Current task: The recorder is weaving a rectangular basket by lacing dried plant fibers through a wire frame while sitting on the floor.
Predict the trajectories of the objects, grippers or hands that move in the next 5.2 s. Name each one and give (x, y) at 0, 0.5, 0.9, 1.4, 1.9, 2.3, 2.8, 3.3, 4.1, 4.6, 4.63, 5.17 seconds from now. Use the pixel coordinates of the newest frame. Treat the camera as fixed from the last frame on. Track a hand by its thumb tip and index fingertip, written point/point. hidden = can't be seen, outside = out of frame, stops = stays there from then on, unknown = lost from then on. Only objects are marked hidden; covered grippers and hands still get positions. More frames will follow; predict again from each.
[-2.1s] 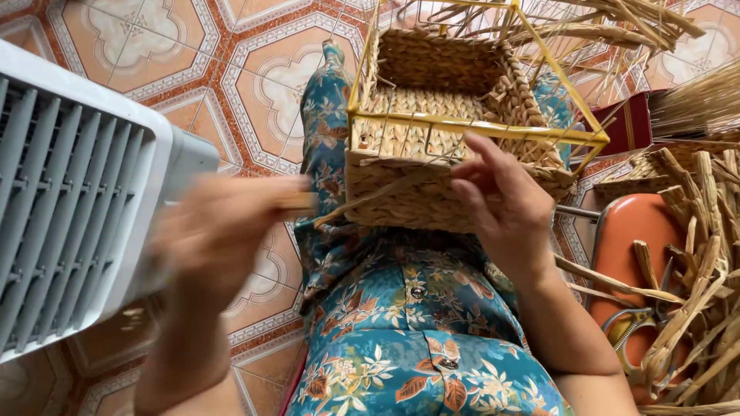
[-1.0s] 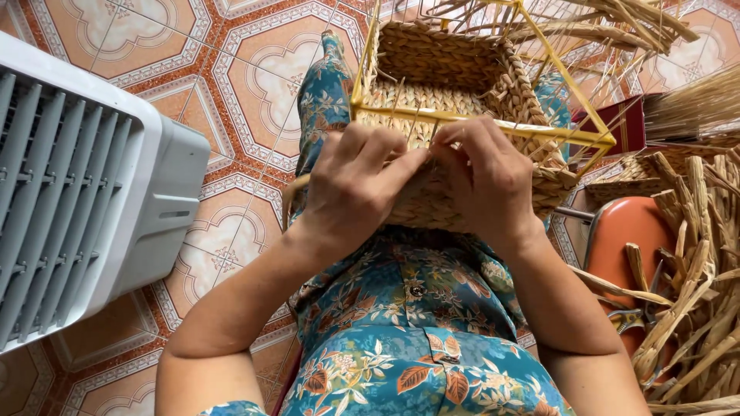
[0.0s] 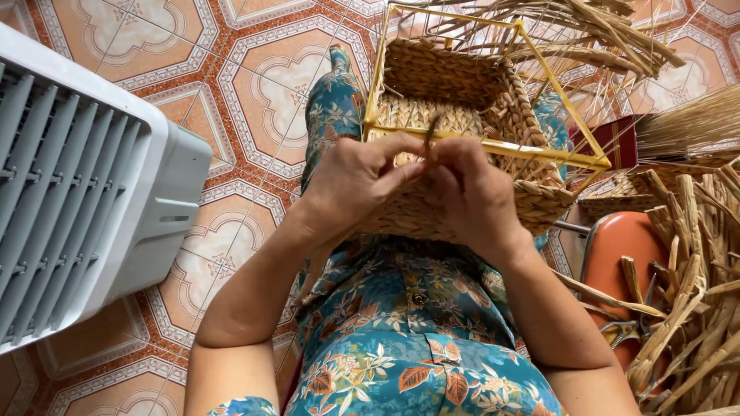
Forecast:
long tan fiber strand: (318, 260) (350, 237) (330, 204) (302, 157) (281, 153) (304, 166) (318, 178) (358, 173) (327, 198) (314, 194) (315, 192) (289, 159)
left hand: (411, 170)/(414, 149) (353, 168)/(356, 152) (383, 176)/(387, 160) (380, 215)/(361, 181) (392, 163)/(397, 142) (379, 185)/(388, 152) (317, 173)/(329, 164) (349, 178)/(356, 152) (363, 143)/(381, 136) (316, 156)/(321, 147) (314, 153)/(318, 142) (289, 160)/(300, 145)
right hand: (434, 166)/(438, 154) (425, 159)/(426, 151) (424, 171)/(426, 150) (396, 156)/(402, 145) (412, 157)/(413, 141) (398, 151)/(394, 139) (398, 151)/(405, 147) (391, 173)/(394, 151) (383, 180)/(381, 137) (624, 241)/(621, 223) (649, 252)/(649, 235) (634, 349)/(663, 345)

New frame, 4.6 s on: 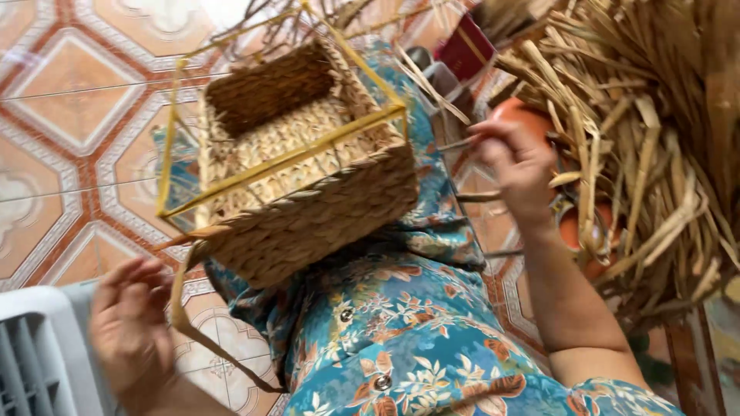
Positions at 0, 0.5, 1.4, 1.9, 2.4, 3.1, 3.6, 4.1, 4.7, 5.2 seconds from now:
woven basket with yellow wire frame: (295, 162) (295, 162) (295, 162) (295, 162) (295, 162) (295, 162) (295, 162) (295, 162) (295, 162) (273, 169)
metal scissors: (569, 199) (554, 183) (562, 187) (618, 177) (684, 169) (493, 193) (519, 212) (359, 224) (433, 188) (449, 192)
long tan fiber strand: (177, 310) (144, 291) (113, 320) (146, 304) stops
pale flat fiber strand: hidden hidden (575, 142) (592, 133) (640, 125) (533, 124) (539, 137) hidden hidden hidden
left hand: (142, 283)/(146, 266) (143, 293)/(147, 272) (120, 315)/(93, 295) (115, 307)/(92, 293) (174, 258)/(163, 248) (481, 217)/(461, 168) (514, 218)/(507, 206) (356, 206)/(376, 203) (385, 208)/(369, 173) (362, 200)/(363, 191)
right hand: (488, 144)/(477, 132) (560, 211)/(578, 192) (570, 217)/(588, 193) (645, 211)/(639, 181) (699, 187)/(692, 169) (507, 222)/(516, 177) (552, 202)/(547, 189) unknown

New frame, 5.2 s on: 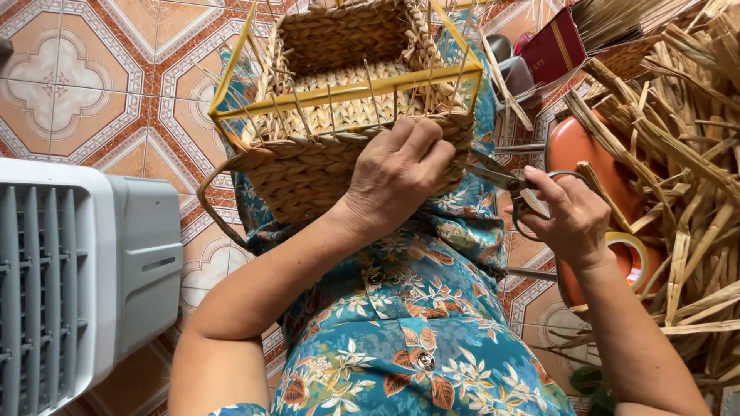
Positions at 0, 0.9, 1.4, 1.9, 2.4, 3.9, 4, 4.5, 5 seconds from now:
woven basket with yellow wire frame: (353, 106) (354, 104) (352, 107) (353, 105) (348, 105) (327, 96) (328, 96) (306, 97) (323, 103)
metal scissors: (517, 185) (512, 175) (518, 175) (511, 178) (494, 167) (435, 132) (436, 133) (434, 140) (413, 140)
left hand: (436, 158)/(442, 149) (462, 162)/(460, 157) (430, 154)/(429, 151) (422, 165)/(424, 157) (439, 154)/(437, 150) (373, 89)/(362, 84) (373, 87)/(362, 84) (304, 71)/(295, 34) (341, 105)/(314, 84)
right hand: (513, 207)/(529, 170) (505, 187)/(528, 157) (508, 190)/(531, 160) (514, 188)/(524, 161) (508, 173)/(502, 148) (470, 171)/(439, 113) (470, 174)/(440, 113) (456, 190)/(435, 127) (440, 188)/(415, 128)

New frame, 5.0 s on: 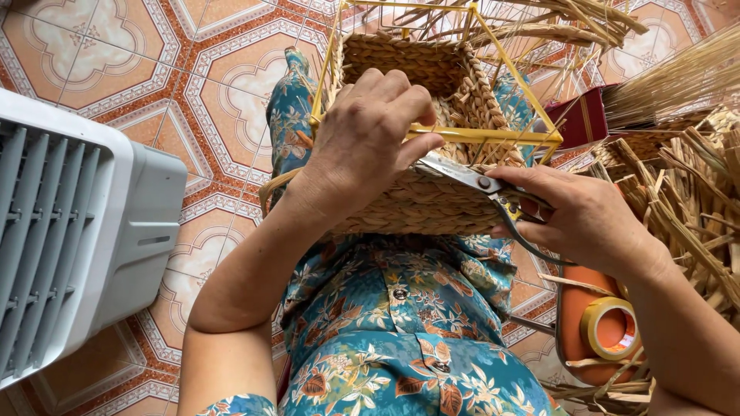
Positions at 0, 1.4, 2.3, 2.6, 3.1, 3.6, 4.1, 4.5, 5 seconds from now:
metal scissors: (486, 184) (482, 184) (522, 226) (561, 216) (548, 202) (541, 213) (541, 203) (608, 211) (634, 279)
left hand: (438, 139)/(423, 116) (418, 126)/(397, 95) (384, 62)/(370, 38) (473, 119)/(479, 104) (493, 141)/(500, 125) (490, 165)/(485, 156) (497, 158)/(483, 157) (416, 134)/(428, 118) (386, 187)/(401, 163)
right hand: (500, 232)/(492, 174) (501, 226)/(493, 170) (523, 273)/(528, 217) (555, 266)/(574, 211) (552, 248)/(564, 197) (555, 250)/(554, 202) (560, 238)/(556, 192) (583, 248)/(616, 199) (611, 295)/(646, 283)

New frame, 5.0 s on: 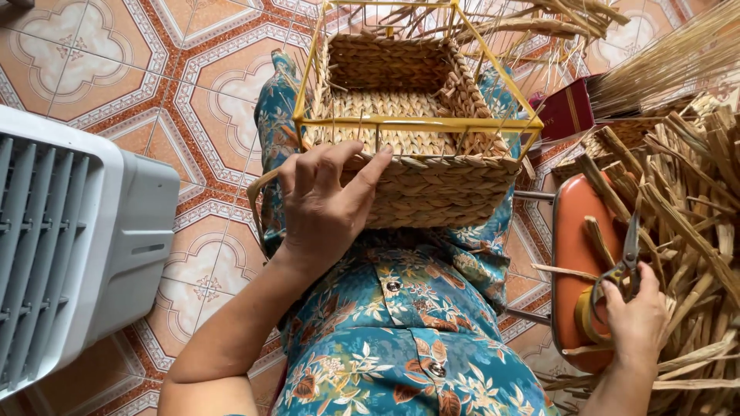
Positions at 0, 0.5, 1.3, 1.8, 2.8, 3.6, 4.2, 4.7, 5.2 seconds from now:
greenish-tan tapered fiber strand: hidden hidden hidden hidden hidden hidden hidden (594, 132) (426, 78)
left hand: (374, 182)/(387, 158) (349, 180)/(370, 158) (347, 175)/(361, 150) (374, 180)/(385, 158) (439, 144)/(443, 134) (671, 323)/(724, 278) (593, 239)/(635, 191) (624, 149)/(644, 136) (440, 73)/(457, 76)
right hand: (607, 283)/(641, 269) (479, 236)/(485, 192) (389, 216)/(391, 157) (431, 226)/(448, 163) (426, 224)/(454, 157) (640, 170)/(652, 168) outside (661, 204)/(673, 200) (606, 275)/(624, 270)

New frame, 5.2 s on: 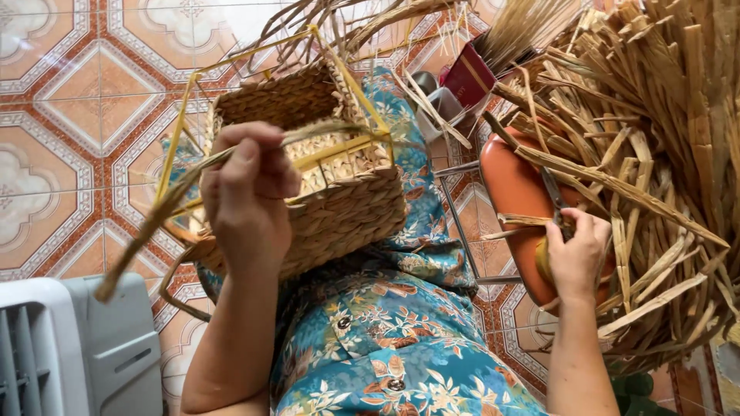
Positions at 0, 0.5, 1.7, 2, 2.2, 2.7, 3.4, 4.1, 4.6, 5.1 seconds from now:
metal scissors: (560, 210) (571, 216) (362, 217) (383, 268) (381, 267) (368, 269) (383, 257) (567, 216) (524, 256) (524, 256)
greenish-tan tapered fiber strand: (237, 153) (122, 226) (327, 227) (327, 227) (333, 235) (334, 247) (277, 267) (202, 259) (359, 336) (351, 216)
left hand: (246, 145)/(272, 136) (34, 241)/(96, 258) (320, 232)/(331, 212) (327, 236)/(339, 237) (336, 248)/(341, 255) (336, 256)/(340, 258) (261, 260)/(265, 252) (137, 270)/(134, 262) (324, 413)/(319, 412) (320, 290)/(332, 271)
right hand: (551, 224)/(565, 213) (572, 239)/(590, 222) (354, 254)/(357, 205) (390, 300)/(378, 247) (385, 295)/(370, 245) (379, 298)/(364, 260) (382, 276)/(378, 240) (564, 235)/(587, 204) (361, 284)/(330, 285) (321, 237)/(311, 242)

